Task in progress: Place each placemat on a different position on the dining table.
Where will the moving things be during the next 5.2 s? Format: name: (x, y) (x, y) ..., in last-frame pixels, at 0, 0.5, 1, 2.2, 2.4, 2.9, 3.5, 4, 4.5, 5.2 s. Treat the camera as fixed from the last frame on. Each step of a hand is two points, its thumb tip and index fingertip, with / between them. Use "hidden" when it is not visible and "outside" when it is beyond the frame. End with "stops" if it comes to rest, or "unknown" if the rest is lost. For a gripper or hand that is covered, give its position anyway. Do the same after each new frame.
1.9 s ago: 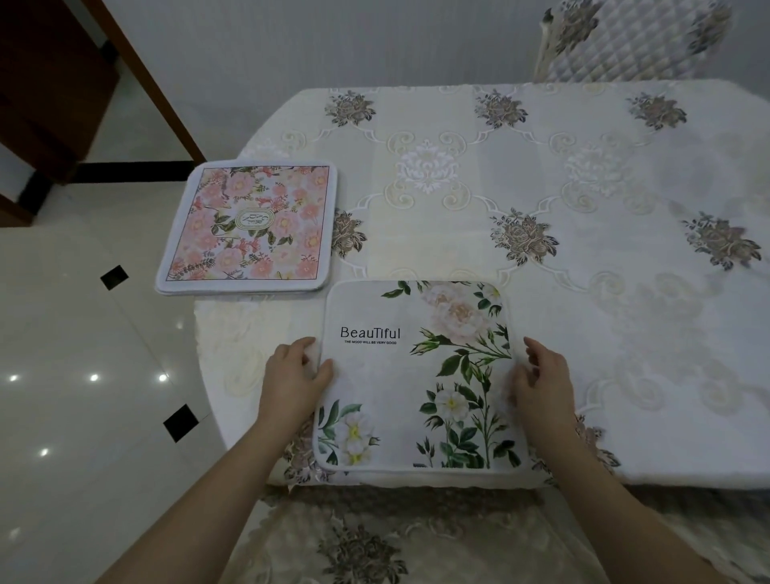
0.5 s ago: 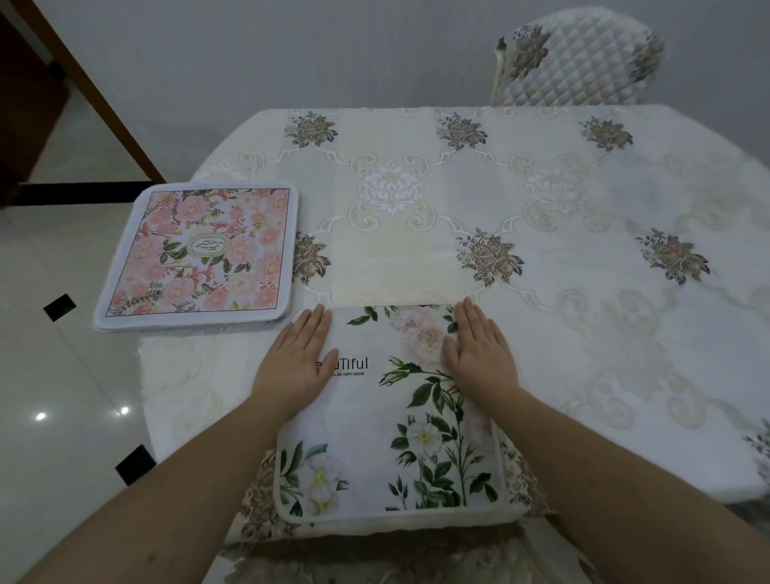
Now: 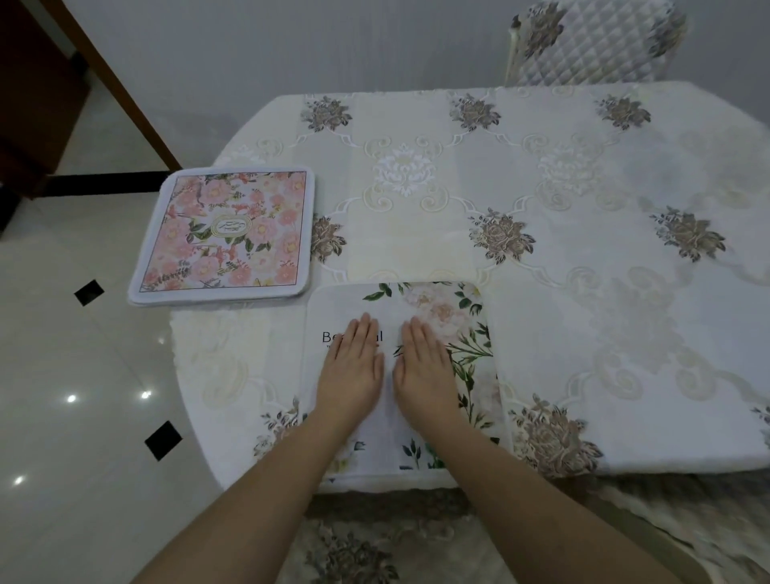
left hand: (380, 352)/(371, 318) (357, 379)/(350, 340) (314, 390)/(301, 356) (318, 449)/(311, 403) (324, 447)/(309, 403) (229, 564)/(204, 475) outside unknown
right hand: (402, 355)/(409, 324) (440, 364)/(450, 328) (476, 382)/(488, 348) (478, 423)/(480, 380) (472, 424)/(477, 378) (377, 459)/(386, 400) outside outside outside outside

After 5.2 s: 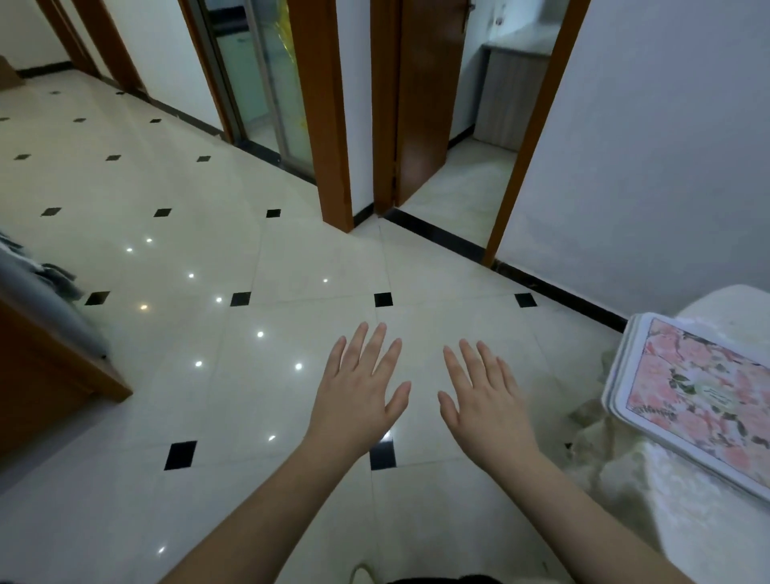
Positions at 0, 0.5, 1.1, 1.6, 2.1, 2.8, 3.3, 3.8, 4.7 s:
pink floral placemat: (712, 400) (712, 400) (712, 400) (712, 400) (712, 400) (712, 400) (712, 400) (712, 400) (725, 383)
left hand: (405, 379)/(391, 342) (472, 313)/(469, 291) (568, 251)/(565, 241) (599, 233)/(607, 229) (665, 271)/(687, 278) (689, 352)/(722, 365) (685, 355)/(712, 372) (693, 349)/(713, 370) (726, 339)/(762, 346)
right hand: (445, 392)/(456, 356) (505, 335)/(515, 319) (585, 272)/(592, 269) (622, 263)/(632, 264) (673, 314)/(701, 326) (681, 391)/(719, 418) (690, 395)/(721, 429) (695, 390)/(723, 427) (721, 400)/(747, 459)

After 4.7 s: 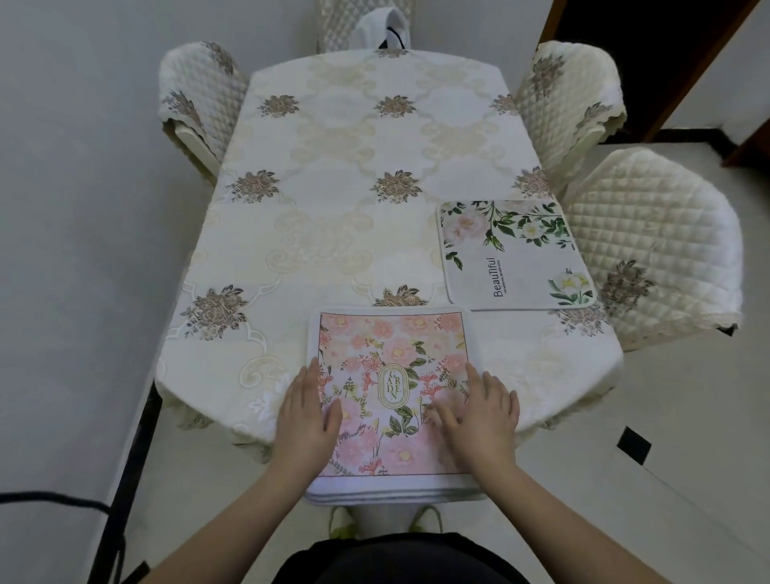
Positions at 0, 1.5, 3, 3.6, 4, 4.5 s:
pink floral placemat: (392, 388) (241, 445) (22, 336) (53, 274) (60, 253) (121, 222)
left hand: (335, 399)/(314, 360) (133, 495)/(104, 459) outside outside outside (53, 190)/(62, 167)
right hand: (435, 394)/(470, 363) (313, 403)/(315, 348) (89, 301)/(100, 263) (105, 262)/(128, 232) (100, 252)/(124, 226) (153, 229)/(182, 209)

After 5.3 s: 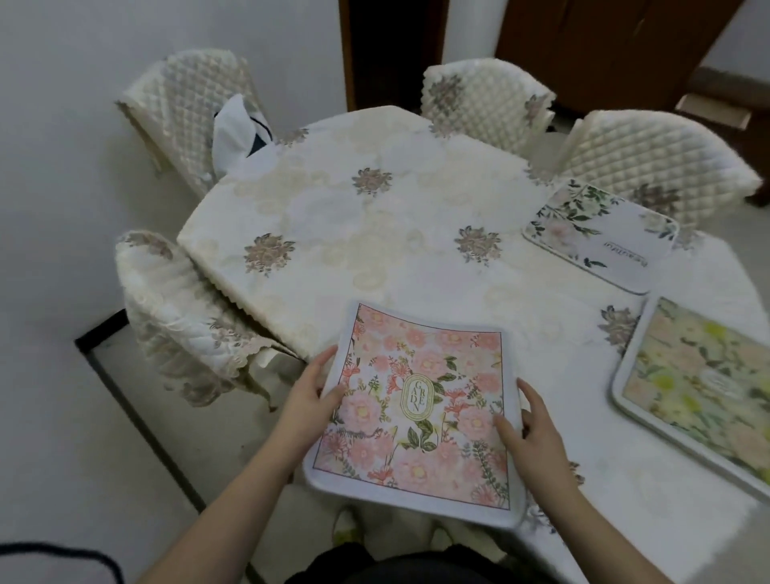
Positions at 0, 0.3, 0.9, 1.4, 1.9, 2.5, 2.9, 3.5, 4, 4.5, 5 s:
pink floral placemat: (416, 400) (438, 391) (497, 397) (495, 389) stops
left hand: (344, 384)/(336, 348) (378, 354)/(378, 322) (442, 351)/(444, 336) (432, 338)/(435, 334) (436, 320)/(442, 312) (496, 341)/(503, 327) (495, 342)/(504, 327) (477, 326)/(488, 303) (480, 345)/(488, 321) (479, 377)/(490, 352) (444, 356)/(455, 328)
right hand: (494, 413)/(513, 379) (508, 431)/(542, 410) (562, 448)/(592, 437) (559, 435)/(579, 423) (576, 429)/(596, 420) (509, 343)/(517, 333) (512, 348)/(531, 336) (555, 373)/(585, 360) (527, 376)/(544, 363) (496, 386)/(514, 372) (558, 432)/(583, 421)

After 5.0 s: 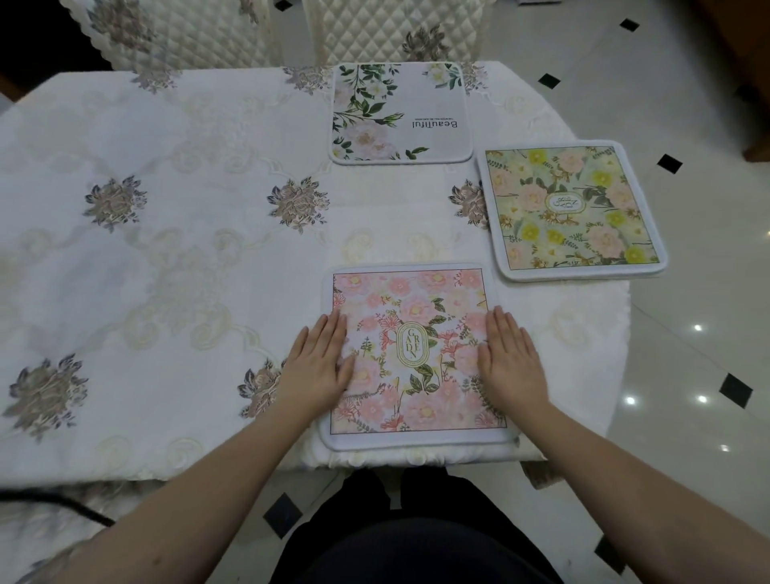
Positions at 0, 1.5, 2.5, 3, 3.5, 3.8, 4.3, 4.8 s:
left hand: (349, 353)/(338, 315) (359, 384)/(354, 352) (715, 501)/(733, 445) outside outside outside outside outside
right hand: (485, 344)/(495, 314) (506, 417)/(525, 382) outside outside outside outside outside outside

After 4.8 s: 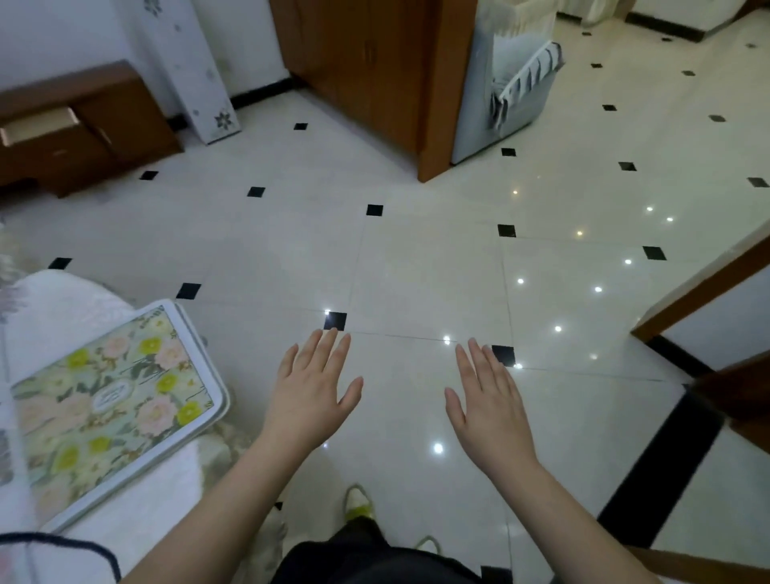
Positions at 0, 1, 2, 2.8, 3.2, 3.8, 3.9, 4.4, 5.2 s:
green and yellow floral placemat: (111, 400) (111, 400) (111, 400) (111, 400) (111, 400) (113, 395) (114, 395) (95, 379) (14, 376)
left hand: (356, 377)/(340, 340) (246, 278)/(230, 268) (102, 340)/(62, 366) (124, 425)/(110, 472) (140, 422)/(100, 480) (145, 421)/(108, 475) (150, 419)/(110, 473) (112, 428)/(43, 466) (24, 448)/outside
right hand: (451, 388)/(462, 351) (292, 247)/(295, 225) (138, 277)/(120, 272) (99, 356)/(67, 365) (109, 358)/(84, 369) (108, 364)/(53, 359) (110, 364)/(53, 361) (79, 343)/(31, 339) (1, 326)/outside

